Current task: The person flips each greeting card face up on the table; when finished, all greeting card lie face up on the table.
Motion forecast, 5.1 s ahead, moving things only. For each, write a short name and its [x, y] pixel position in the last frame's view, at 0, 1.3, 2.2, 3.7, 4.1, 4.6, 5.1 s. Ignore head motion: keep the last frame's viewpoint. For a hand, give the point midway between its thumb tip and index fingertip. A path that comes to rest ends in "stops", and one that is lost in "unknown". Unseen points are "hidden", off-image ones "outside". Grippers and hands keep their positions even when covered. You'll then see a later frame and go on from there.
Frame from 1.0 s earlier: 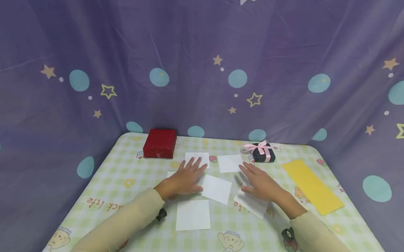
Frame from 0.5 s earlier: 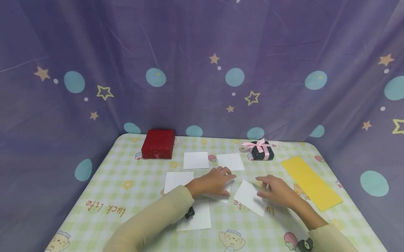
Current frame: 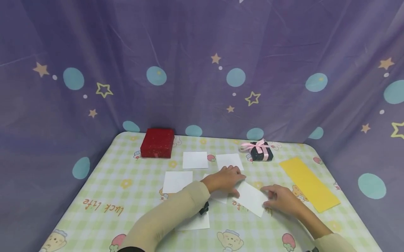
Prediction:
greeting card with red calligraphy: [251, 199] [251, 199] [258, 187] [263, 178] [262, 178] [263, 178] [257, 179]
left hand: [238, 187] [237, 189] [247, 174] [247, 186] [247, 187] [247, 188] [240, 175]
right hand: [257, 197] [256, 198] [267, 186] [268, 177] [267, 178] [268, 179] [263, 169]

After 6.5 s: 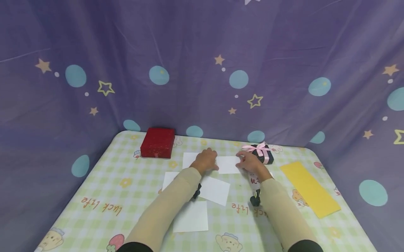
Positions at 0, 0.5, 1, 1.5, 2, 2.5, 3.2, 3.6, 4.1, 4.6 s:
greeting card with sunflowers: [229, 165] [229, 164] [229, 162] [231, 161] [238, 162] [247, 178] [262, 194] [268, 202] [272, 205] [273, 207]
left hand: [212, 164] [213, 162] [215, 159] [217, 155] [222, 169] [233, 185] [246, 204] [251, 210] [255, 214] [257, 216]
right hand: [232, 160] [233, 160] [234, 158] [239, 155] [243, 161] [252, 176] [266, 192] [272, 198] [275, 202] [277, 206]

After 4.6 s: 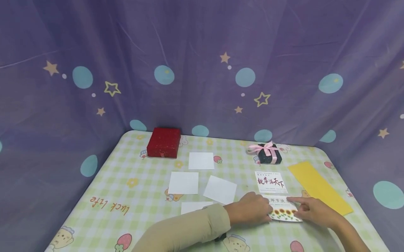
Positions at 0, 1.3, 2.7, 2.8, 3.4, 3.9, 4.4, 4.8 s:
greeting card with pink carnations: [220, 190] [220, 190] [220, 190] [223, 192] [223, 191] [223, 190] [231, 179] [238, 175]
left hand: [265, 217] [243, 198] [206, 184] [206, 184] [206, 184] [209, 178] [217, 173] [222, 183]
right hand: [286, 207] [268, 190] [227, 189] [227, 189] [228, 189] [229, 186] [239, 169] [241, 171]

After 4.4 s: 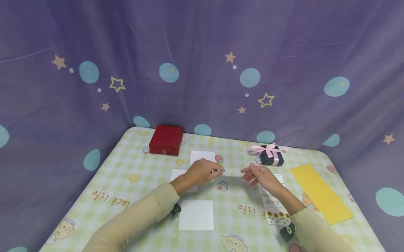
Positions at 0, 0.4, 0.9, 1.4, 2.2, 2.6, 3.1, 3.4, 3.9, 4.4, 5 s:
greeting card with pink carnations: [232, 178] [239, 175] [242, 178] stops
left hand: [218, 172] [223, 183] [225, 188] [225, 187] [225, 187] [225, 186] [217, 180] [202, 181] [185, 201] [179, 209] [179, 210]
right hand: [240, 169] [242, 172] [244, 174] [243, 176] [243, 178] [243, 178] [241, 175] [229, 179] [207, 200] [203, 206] [204, 208]

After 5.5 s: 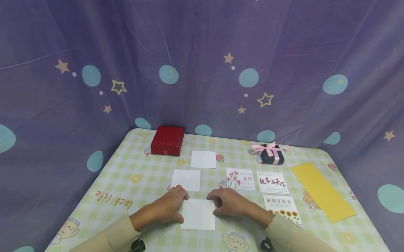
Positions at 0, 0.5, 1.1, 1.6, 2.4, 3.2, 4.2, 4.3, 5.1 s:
greeting card with red calligraphy: [198, 213] [198, 212] [203, 193] [214, 189] [233, 200] [243, 205] [242, 206] [242, 206] [237, 206]
left hand: [181, 211] [184, 207] [186, 197] [199, 195] [218, 208] [227, 213] [228, 215] [228, 215] [193, 184]
right hand: [205, 206] [206, 205] [213, 196] [219, 188] [238, 199] [246, 202] [246, 203] [246, 202] [224, 182]

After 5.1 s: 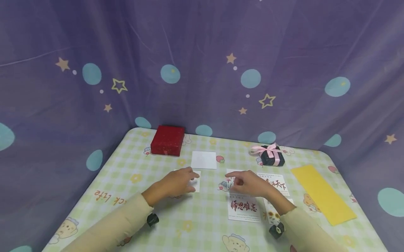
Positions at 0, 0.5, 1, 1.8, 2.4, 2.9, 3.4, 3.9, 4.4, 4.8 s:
greeting card with red plum blossoms: [191, 181] [191, 181] [191, 181] [185, 182] [186, 182] [188, 181] [191, 172] [199, 175] [208, 182] [210, 193]
left hand: [193, 184] [173, 176] [171, 178] [171, 178] [172, 178] [175, 174] [177, 167] [182, 175] [189, 187] [191, 198]
right hand: [224, 183] [207, 177] [195, 174] [194, 177] [195, 178] [197, 177] [197, 175] [203, 173] [210, 179] [211, 189]

